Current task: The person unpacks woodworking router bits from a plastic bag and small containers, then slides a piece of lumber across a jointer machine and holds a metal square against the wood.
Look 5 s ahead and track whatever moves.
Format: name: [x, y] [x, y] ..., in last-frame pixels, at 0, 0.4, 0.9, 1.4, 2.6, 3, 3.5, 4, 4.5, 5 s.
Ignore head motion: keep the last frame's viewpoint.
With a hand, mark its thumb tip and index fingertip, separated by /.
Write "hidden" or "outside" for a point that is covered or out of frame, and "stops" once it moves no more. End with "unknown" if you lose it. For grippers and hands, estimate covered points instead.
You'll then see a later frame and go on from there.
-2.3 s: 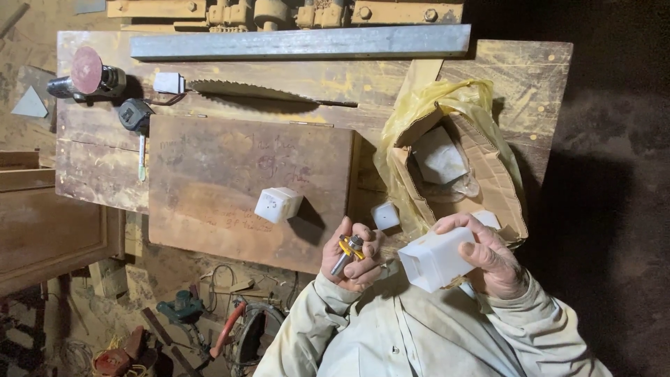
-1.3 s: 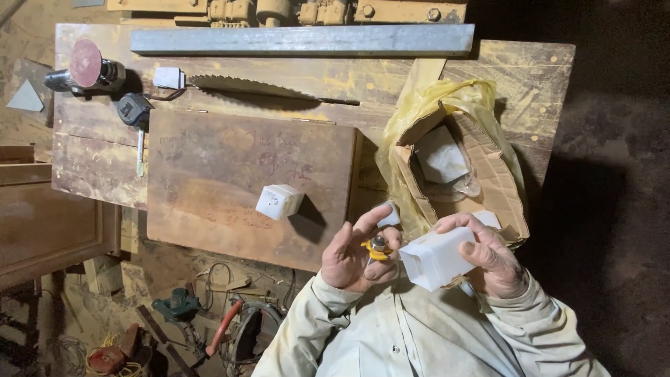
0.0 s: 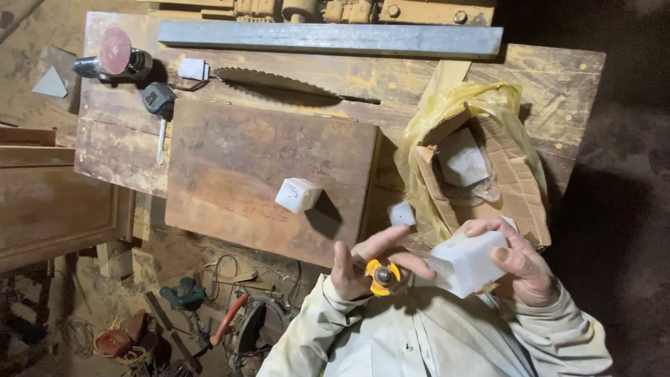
yellow router bit: [382, 276] [380, 298] [379, 302] [380, 291] [375, 238] [384, 257] [387, 261] [367, 260] [330, 279] [347, 297]
open white plastic container: [469, 263] [480, 259] [478, 259] [478, 259] [477, 258] [491, 249] [488, 248] [437, 217] [332, 160] [334, 156]
left hand: [331, 243]/[410, 222] [333, 258]/[419, 264] [326, 265]/[422, 273] [327, 256]/[417, 250] [327, 207]/[383, 185] [330, 221]/[400, 203] [333, 223]/[406, 208] [310, 233]/[378, 208] [282, 256]/[334, 227] [314, 274]/[364, 237]
right hand: [501, 252]/[473, 234] [508, 248]/[487, 232] [509, 248]/[483, 229] [504, 249]/[481, 231] [504, 248]/[480, 229] [521, 241]/[499, 222] [518, 241]/[495, 222] [446, 231]/[450, 194] [344, 182]/[350, 164] [346, 308]/[342, 285]

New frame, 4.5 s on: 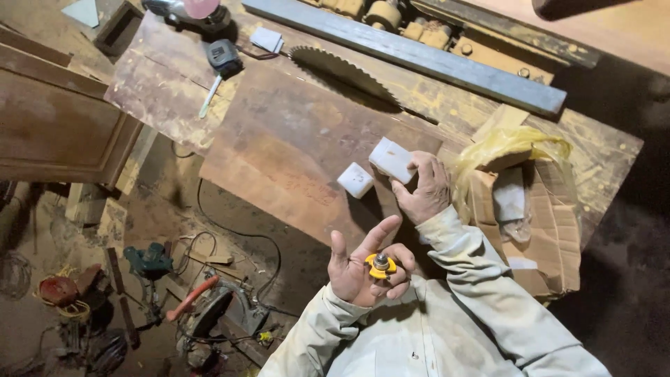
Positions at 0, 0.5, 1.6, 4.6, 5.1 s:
yellow router bit: [380, 266] [394, 287] outside hidden hidden
left hand: [334, 233]/[397, 218] [365, 257]/[414, 237] outside unknown
right hand: [396, 183]/[412, 168] [400, 295]/[396, 274] outside/[664, 322] outside outside

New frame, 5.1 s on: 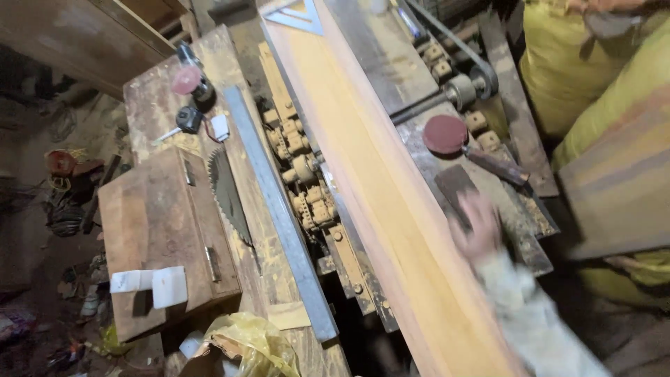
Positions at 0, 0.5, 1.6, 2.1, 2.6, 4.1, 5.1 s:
long pale wooden plank: [389, 199] [395, 211] [417, 206] [437, 191] hidden [402, 247] [411, 246]
right hand: [452, 214]/[460, 193] [497, 328]/[502, 335] unknown

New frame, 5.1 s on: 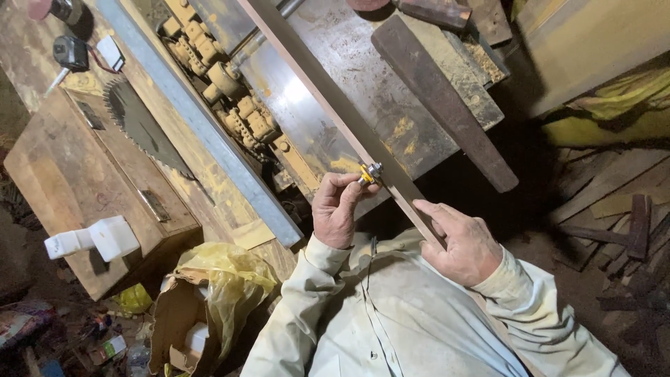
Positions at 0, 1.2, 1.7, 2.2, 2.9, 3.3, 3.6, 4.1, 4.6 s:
yellow router bit: [368, 175] [373, 167] [373, 166] [368, 169] [384, 166] [378, 164] [384, 165] [322, 145] [344, 177]
long pale wooden plank: [351, 126] [363, 137] stops
left hand: [356, 182]/[358, 175] [360, 174]/[364, 163] [360, 173]/[364, 162] [358, 179]/[359, 169] [372, 176]/[376, 170] [370, 173]/[371, 164] [374, 174]/[377, 169] [315, 152]/[316, 145] [333, 186]/[336, 179]

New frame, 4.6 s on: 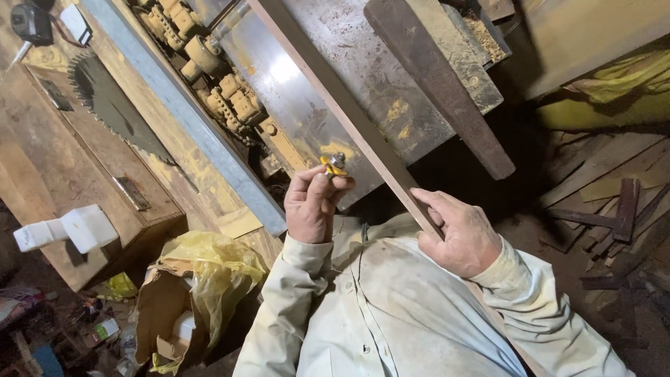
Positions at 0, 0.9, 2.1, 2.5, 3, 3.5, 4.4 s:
yellow router bit: [334, 165] [355, 154] [311, 218] [303, 223] [294, 236] [298, 237] [268, 282]
long pale wooden plank: [354, 120] [349, 117] [356, 62] [345, 42] [334, 57] [321, 53] outside
left hand: [321, 176]/[325, 167] [342, 165]/[344, 154] [301, 222]/[306, 220] [292, 232]/[297, 227] [284, 245]/[289, 240] [286, 246]/[291, 241] [265, 297]/[270, 284]
right hand: [422, 234]/[411, 192] [420, 234]/[410, 191] [431, 100]/[437, 91] [422, 98]/[431, 73] [414, 110]/[420, 86] [402, 106]/[407, 82] [275, 286]/[253, 268]

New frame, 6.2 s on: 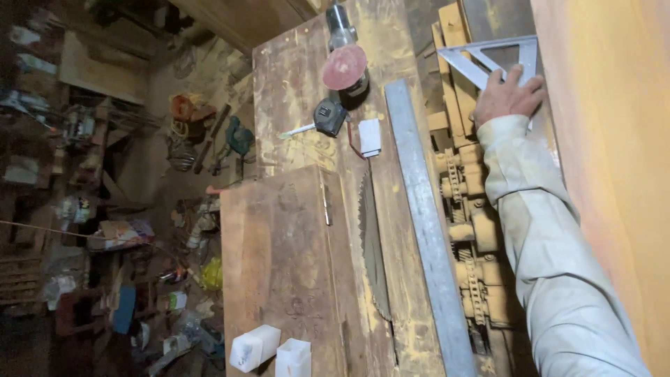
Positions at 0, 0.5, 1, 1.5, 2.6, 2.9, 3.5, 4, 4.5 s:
metal triangular square: [500, 65] [565, 241] hidden hidden hidden hidden outside hidden outside
right hand: [488, 92]/[507, 72] [598, 216]/[596, 207] outside outside outside outside outside outside outside

